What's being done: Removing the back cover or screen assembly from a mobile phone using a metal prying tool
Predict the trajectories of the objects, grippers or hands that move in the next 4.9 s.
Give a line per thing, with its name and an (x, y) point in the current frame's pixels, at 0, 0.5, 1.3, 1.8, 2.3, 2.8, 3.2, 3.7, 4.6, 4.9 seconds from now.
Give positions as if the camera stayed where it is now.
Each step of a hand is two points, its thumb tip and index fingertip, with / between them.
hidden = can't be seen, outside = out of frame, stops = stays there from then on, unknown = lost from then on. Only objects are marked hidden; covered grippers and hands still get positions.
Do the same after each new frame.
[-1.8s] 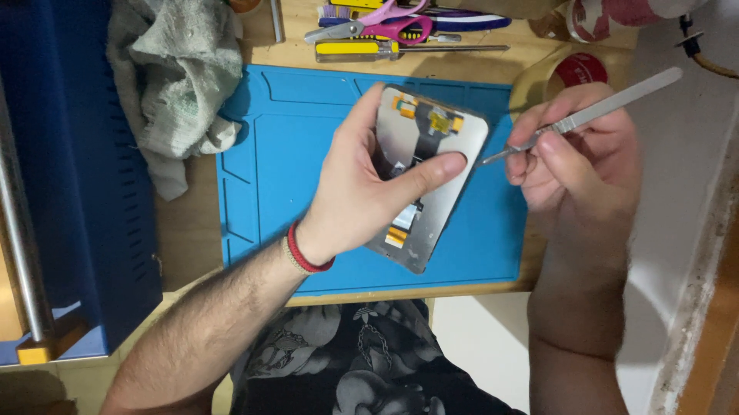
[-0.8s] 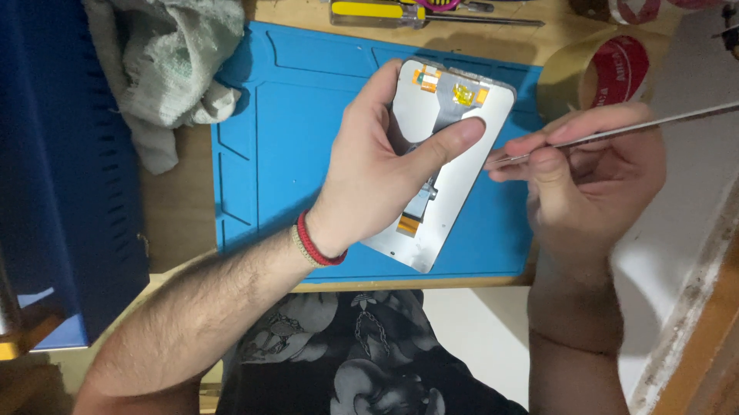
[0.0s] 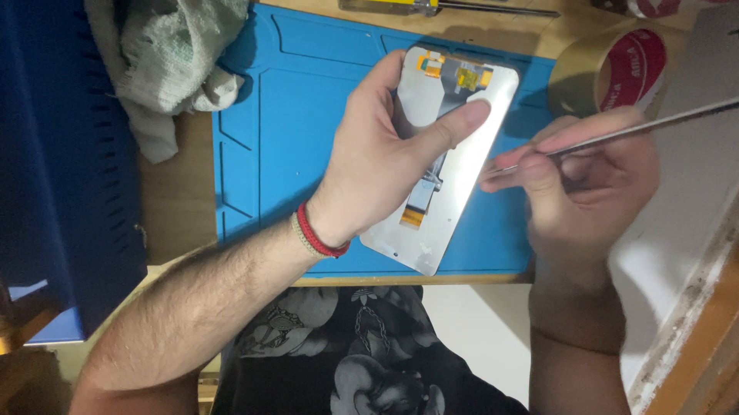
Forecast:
phone screen assembly with silver back: (439, 159) (433, 157) (420, 145) (423, 143) (419, 116) (442, 78) (457, 94) (472, 106) (468, 99) (442, 78)
metal scalpel-like prying tool: (612, 137) (602, 144) (591, 153) (559, 143) (583, 125) (606, 141) (614, 139) (611, 155) (588, 115) (507, 143)
left hand: (481, 108)/(457, 81) (465, 99)/(449, 77) (450, 76)/(431, 59) (456, 83)/(433, 64) (443, 62)/(420, 31) (462, 111)/(422, 32) (489, 127)/(434, 9) (498, 148)/(450, 7) (490, 136)/(438, 6) (472, 102)/outside
right hand: (523, 142)/(551, 145) (503, 156)/(532, 154) (492, 175)/(511, 171) (463, 188)/(486, 182) (480, 165)/(501, 158) (494, 147)/(526, 146) (532, 159)/(561, 140) (525, 161)/(555, 154) (488, 154)/(506, 153) (436, 192)/(449, 189)

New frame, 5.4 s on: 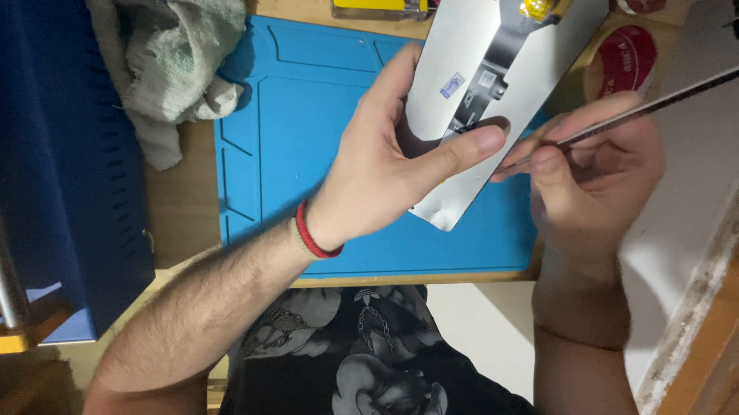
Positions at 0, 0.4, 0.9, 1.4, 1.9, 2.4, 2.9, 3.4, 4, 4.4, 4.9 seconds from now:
phone screen assembly with silver back: (485, 98) (445, 145) (436, 171) (427, 182) (427, 183) (428, 185) (426, 185) (425, 184) (424, 173) (425, 175) (424, 182)
metal scalpel-like prying tool: (618, 120) (583, 114) (623, 135) (617, 122) (623, 107) (618, 115) (617, 107) (617, 83) (603, 160) (610, 129) (603, 116)
left hand: (496, 136)/(466, 86) (486, 123)/(451, 83) (494, 136)/(447, 131) (484, 135)/(443, 136) (483, 132)/(447, 131) (484, 133)/(443, 135) (483, 138)/(443, 140) (487, 144)/(439, 142) (465, 107)/(439, 109) (477, 119)/(441, 122) (484, 137)/(441, 136)
right hand: (540, 153)/(557, 136) (478, 168)/(500, 158) (545, 131)/(578, 131) (533, 128)/(566, 122) (542, 111)/(557, 117) (554, 110)/(575, 109) (542, 110)/(573, 110) (525, 118)/(555, 110) (507, 137)/(543, 143) (539, 119)/(562, 123) (514, 135)/(541, 129)

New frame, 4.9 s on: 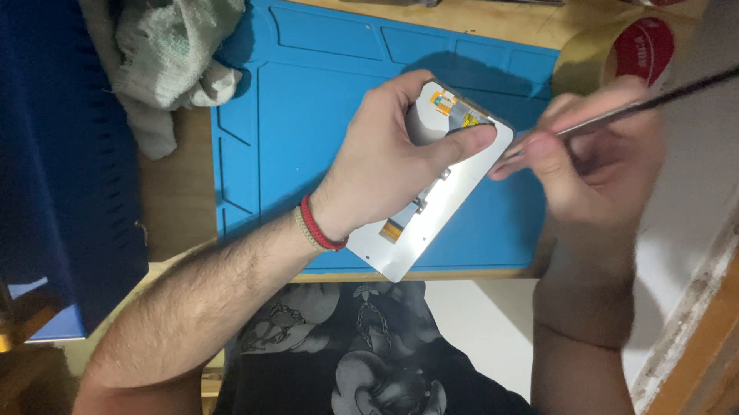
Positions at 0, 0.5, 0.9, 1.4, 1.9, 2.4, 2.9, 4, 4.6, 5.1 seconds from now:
phone screen assembly with silver back: (430, 179) (430, 175) (428, 176) (428, 175) (424, 171) (423, 164) (419, 159) (420, 157) (432, 146) (432, 142)
metal scalpel-like prying tool: (620, 114) (627, 116) (620, 120) (622, 110) (611, 105) (597, 111) (565, 111) (545, 108) (511, 96) hidden
left hand: (493, 133)/(449, 131) (493, 123)/(452, 122) (494, 129)/(445, 127) (492, 131)/(444, 125) (481, 122)/(440, 123) (476, 109)/(435, 111) (466, 97)/(437, 98) (468, 102)/(436, 105) (477, 82)/(456, 76) (478, 83)/(445, 80)
right hand: (525, 131)/(554, 126) (549, 121)/(578, 116) (543, 121)/(571, 118) (526, 127)/(552, 125) (502, 138)/(530, 133) (483, 148)/(507, 148) (469, 157)/(484, 156) (462, 157)/(480, 159) (472, 163)/(482, 163) (498, 146)/(511, 137)

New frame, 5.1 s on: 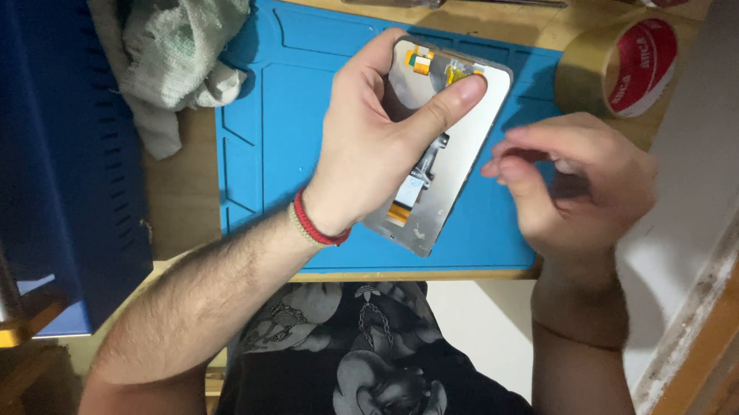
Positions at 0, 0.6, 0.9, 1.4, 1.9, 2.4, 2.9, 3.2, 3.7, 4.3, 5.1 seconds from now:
phone screen assembly with silver back: (434, 143) (427, 131) (405, 113) (416, 126) (448, 151) (434, 175) (427, 175) (423, 169) (419, 169) (423, 171) (424, 176)
metal scalpel-like prying tool: hidden hidden hidden hidden (634, 99) (612, 127) (610, 114) (579, 106) (555, 108) (588, 99) (579, 107)
left hand: (480, 85)/(447, 81) (457, 72)/(424, 62) (418, 31)/(392, 31) (441, 52)/(420, 28) (492, 101)/(457, 91) (482, 103)/(458, 108) (482, 111)/(449, 111) (482, 109)/(447, 110) (475, 105)/(439, 108) (476, 100)/(446, 103) (477, 107)/(448, 114)
right hand: (500, 147)/(512, 138) (474, 136)/(473, 149) (444, 148)/(453, 138) (438, 172)/(437, 156) (620, 118)/(603, 109) (531, 142)/(568, 128) (524, 134)/(561, 126) (487, 154)/(512, 141) (470, 168)/(496, 148) (488, 149)/(514, 134) (483, 164)/(510, 147)

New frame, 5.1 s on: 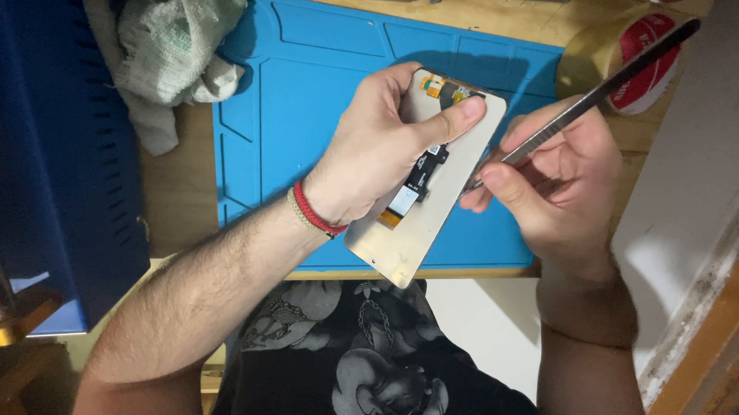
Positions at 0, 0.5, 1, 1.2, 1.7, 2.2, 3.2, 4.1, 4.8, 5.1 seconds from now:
phone screen assembly with silver back: (426, 174) (419, 149) (420, 150) (419, 151) (420, 154) (418, 151) (416, 152) (416, 157) (414, 145) (415, 147)
metal scalpel-like prying tool: (583, 105) (529, 124) (591, 113) (589, 114) (548, 94) (552, 97) (537, 100) (531, 106) (489, 143) (611, 81)
left hand: (481, 105)/(451, 112) (467, 74)/(438, 75) (463, 78)/(435, 79) (465, 81)/(436, 82) (468, 92)/(433, 95) (468, 89)/(434, 87) (468, 88)/(428, 93) (468, 88)/(434, 91) (451, 69)/(430, 69) (458, 75)/(439, 63)
right hand: (486, 162)/(513, 146) (455, 174)/(481, 159) (493, 144)/(526, 137) (497, 138)/(527, 136) (471, 145)/(496, 133) (476, 142)/(497, 132) (463, 154)/(485, 139) (464, 159)/(481, 142) (436, 203)/(451, 191) (509, 122)/(531, 122)

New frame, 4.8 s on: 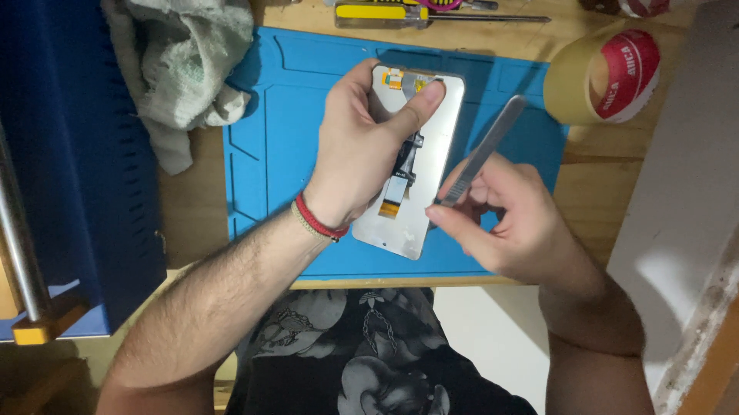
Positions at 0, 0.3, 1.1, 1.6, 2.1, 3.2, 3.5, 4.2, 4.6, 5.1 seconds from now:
phone screen assembly with silver back: (408, 159) (409, 161) (417, 175) (419, 174) (419, 181) (414, 173) stops
metal scalpel-like prying tool: (479, 156) (588, 94) (603, 88) (604, 90) (564, 101) (546, 111) (544, 113) (508, 134) (522, 133) (518, 134)
left hand: (438, 89)/(420, 89) (446, 94)/(429, 83) (472, 125)/(431, 125) (472, 127)/(432, 126) (477, 143)/(436, 139) (468, 129)/(454, 123) (466, 128)/(452, 120) (459, 117)/(445, 109) (460, 117)/(443, 116) (462, 115)/(437, 116)
right hand: (431, 213)/(446, 202) (497, 135)/(518, 134) (530, 103)/(553, 103) (536, 96)/(562, 96) (523, 109)/(546, 101) (517, 106)/(549, 82) (518, 108)/(550, 95) (460, 154)/(488, 140) (482, 144)/(520, 121) (469, 149)/(502, 135)

